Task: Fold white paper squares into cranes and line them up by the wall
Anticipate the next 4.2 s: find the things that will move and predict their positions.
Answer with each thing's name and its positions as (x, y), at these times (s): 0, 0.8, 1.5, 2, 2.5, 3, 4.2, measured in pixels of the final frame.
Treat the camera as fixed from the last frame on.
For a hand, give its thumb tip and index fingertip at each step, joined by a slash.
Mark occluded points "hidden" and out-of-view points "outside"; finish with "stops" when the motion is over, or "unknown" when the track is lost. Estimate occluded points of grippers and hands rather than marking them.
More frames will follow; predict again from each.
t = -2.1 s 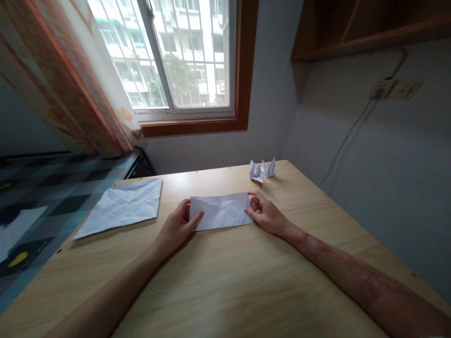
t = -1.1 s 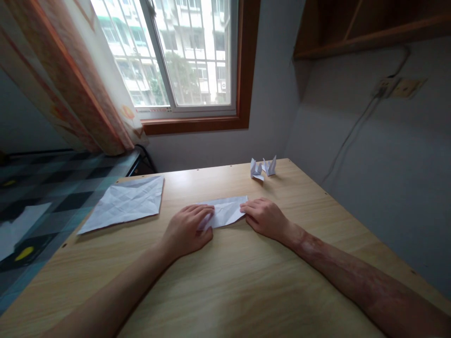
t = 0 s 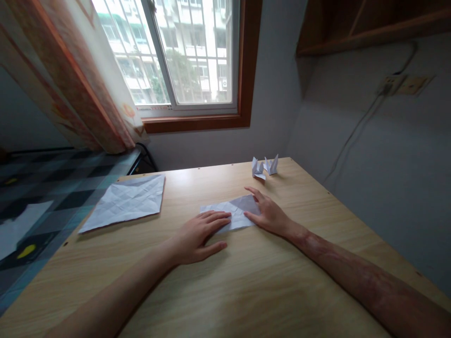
folded white origami paper: (234, 212) (222, 214) (225, 204) (229, 211) (234, 213) (229, 220) (227, 219)
left hand: (224, 246)/(235, 223) (214, 232)/(228, 219) (219, 226)/(222, 225) (214, 212)/(210, 220) (217, 221)/(228, 217) (219, 227)/(230, 210) (224, 231)/(229, 216)
right hand: (247, 213)/(244, 189) (248, 247)/(229, 235) (242, 225)/(234, 214) (248, 203)/(249, 205) (245, 213)/(243, 202) (247, 226)/(228, 214) (221, 239)/(222, 204)

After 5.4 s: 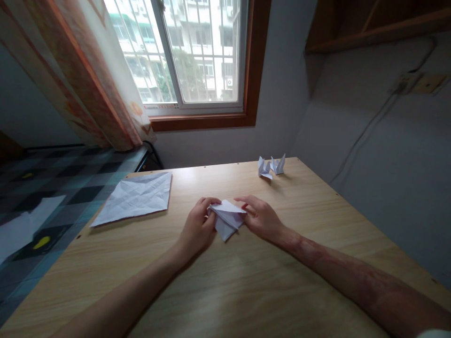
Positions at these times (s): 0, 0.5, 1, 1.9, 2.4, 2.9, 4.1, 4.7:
left hand: (214, 209)/(221, 206) (214, 221)/(224, 218) (220, 216)/(222, 218) (221, 218)/(233, 217) (217, 221)/(233, 217) (215, 218)/(229, 203) (216, 211)/(216, 211) (221, 218)/(231, 206)
right hand: (241, 211)/(233, 202) (237, 227)/(229, 219) (238, 221)/(237, 223) (242, 212)/(241, 198) (243, 212)/(240, 204) (235, 226)/(224, 215) (237, 227)/(225, 221) (236, 228)/(226, 224)

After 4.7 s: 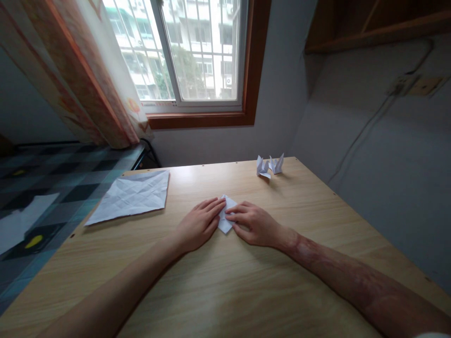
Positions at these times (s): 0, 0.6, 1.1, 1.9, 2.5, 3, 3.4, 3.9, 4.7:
left hand: (219, 217)/(228, 205) (219, 218)/(226, 218) (222, 221)/(225, 220) (221, 215)/(218, 207) (221, 216)/(225, 209) (224, 222)/(225, 216) (226, 222)/(218, 226) (222, 219)/(225, 212) (222, 220)/(226, 202)
right hand: (234, 227)/(224, 223) (231, 229)/(227, 225) (230, 225)/(230, 220) (236, 211)/(235, 205) (239, 211)/(231, 211) (240, 216)/(234, 217) (237, 215)/(238, 200) (240, 212)/(235, 194) (234, 228)/(220, 219)

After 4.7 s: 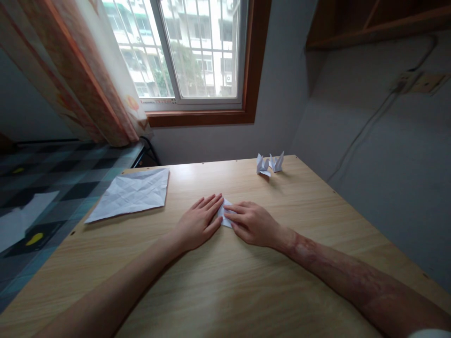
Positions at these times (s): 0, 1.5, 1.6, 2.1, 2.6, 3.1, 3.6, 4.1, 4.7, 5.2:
left hand: (222, 218)/(226, 200) (222, 217)/(225, 217) (222, 216)/(224, 216) (219, 212)/(220, 216) (222, 219)/(223, 212) (221, 217)/(218, 223) (225, 226)/(223, 215) (227, 228)/(222, 213) (228, 227)/(216, 221) (218, 216)/(214, 222)
right hand: (233, 225)/(219, 216) (236, 215)/(235, 218) (235, 215)/(235, 218) (238, 215)/(235, 213) (237, 217)/(240, 216) (237, 215)/(234, 215) (241, 209)/(236, 209) (235, 229)/(229, 217) (244, 216)/(230, 210) (244, 212)/(238, 205)

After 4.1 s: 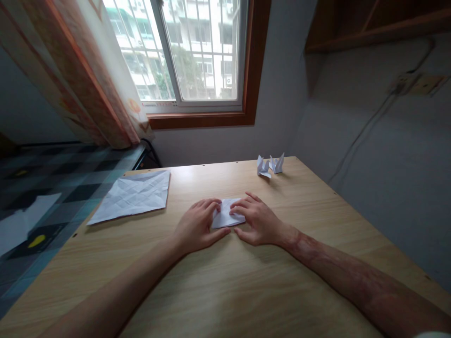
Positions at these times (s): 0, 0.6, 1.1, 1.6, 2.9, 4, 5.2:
left hand: (229, 230)/(223, 215) (230, 229)/(217, 222) (220, 217)/(215, 224) (214, 215)/(212, 211) (216, 201)/(208, 211) (210, 203)/(203, 197) (219, 208)/(219, 204)
right hand: (237, 230)/(230, 219) (245, 217)/(231, 211) (246, 213)/(239, 206) (234, 238)/(221, 222) (236, 224)/(222, 219) (232, 230)/(219, 220) (240, 207)/(235, 200)

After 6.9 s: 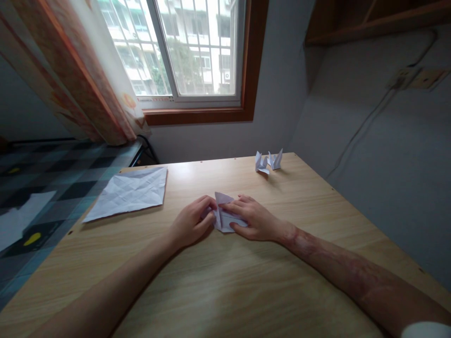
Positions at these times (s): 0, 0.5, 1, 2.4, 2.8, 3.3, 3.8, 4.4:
left hand: (214, 213)/(217, 214) (221, 214)/(220, 207) (213, 205)/(215, 205) (221, 216)/(222, 206) (210, 207)/(214, 197) (214, 207)/(215, 209) (222, 214)/(221, 219) (220, 214)/(222, 216)
right hand: (232, 227)/(218, 208) (228, 234)/(216, 217) (228, 245)/(214, 221) (233, 219)/(227, 196) (230, 226)/(219, 221) (238, 217)/(227, 213) (231, 216)/(237, 217) (234, 213)/(227, 203)

